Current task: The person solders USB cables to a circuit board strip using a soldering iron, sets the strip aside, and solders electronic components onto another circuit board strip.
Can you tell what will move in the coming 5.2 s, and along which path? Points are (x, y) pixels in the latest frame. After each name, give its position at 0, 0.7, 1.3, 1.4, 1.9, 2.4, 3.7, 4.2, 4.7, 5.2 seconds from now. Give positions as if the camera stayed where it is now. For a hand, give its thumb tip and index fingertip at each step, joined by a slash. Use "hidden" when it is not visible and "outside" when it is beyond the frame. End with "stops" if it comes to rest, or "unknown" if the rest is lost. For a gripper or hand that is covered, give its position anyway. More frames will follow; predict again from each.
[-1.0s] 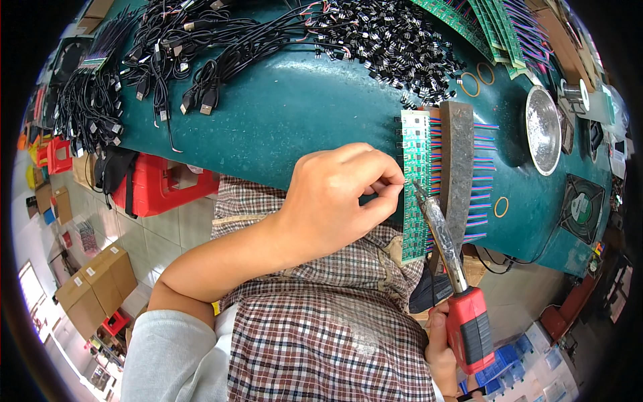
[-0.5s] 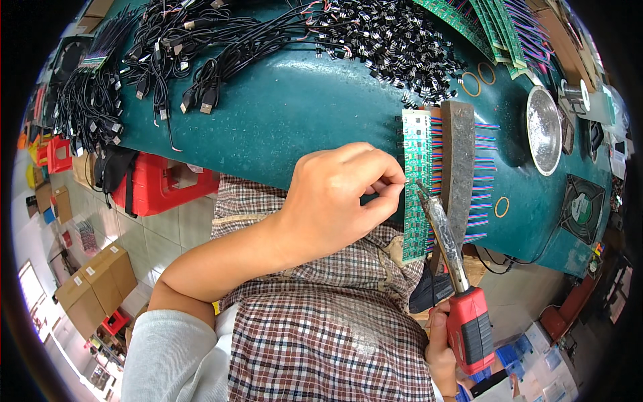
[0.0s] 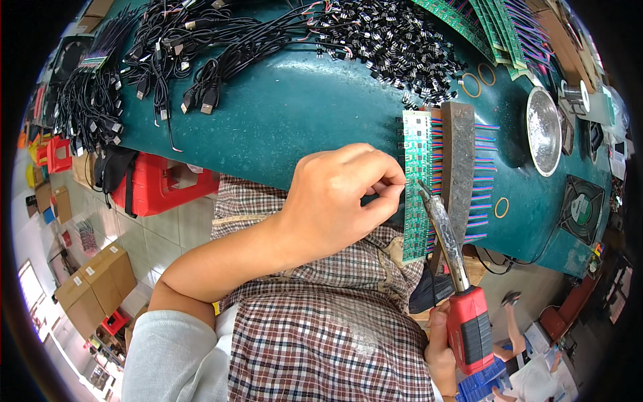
red soldering iron: (463, 292) (466, 294) (466, 291) (466, 292) (456, 292) (458, 295) (466, 299) (457, 292) (451, 285) (455, 284)
small black pin connector: hidden (409, 101) (385, 156) (394, 178) (403, 191) (404, 193) (400, 195) hidden hidden hidden
left hand: (389, 187)/(392, 180) (395, 92)/(401, 88) (370, 163)/(373, 153) (379, 181)/(386, 172) (383, 193)/(391, 187) (384, 193)/(391, 188) (387, 196)/(390, 189) (384, 105)/(412, 100) (365, 101)/(372, 90) (369, 164)/(374, 155)

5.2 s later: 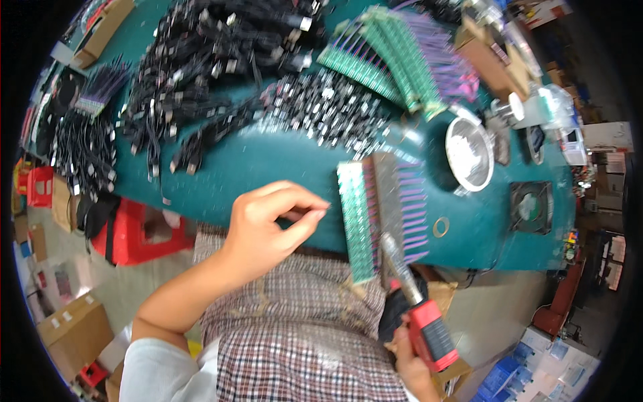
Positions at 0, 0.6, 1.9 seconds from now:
red soldering iron: (417, 304) (414, 313) (416, 317)
small black pin connector: (328, 207) (350, 239) hidden
left hand: (318, 210)/(321, 203) (337, 243)/(342, 236) unknown

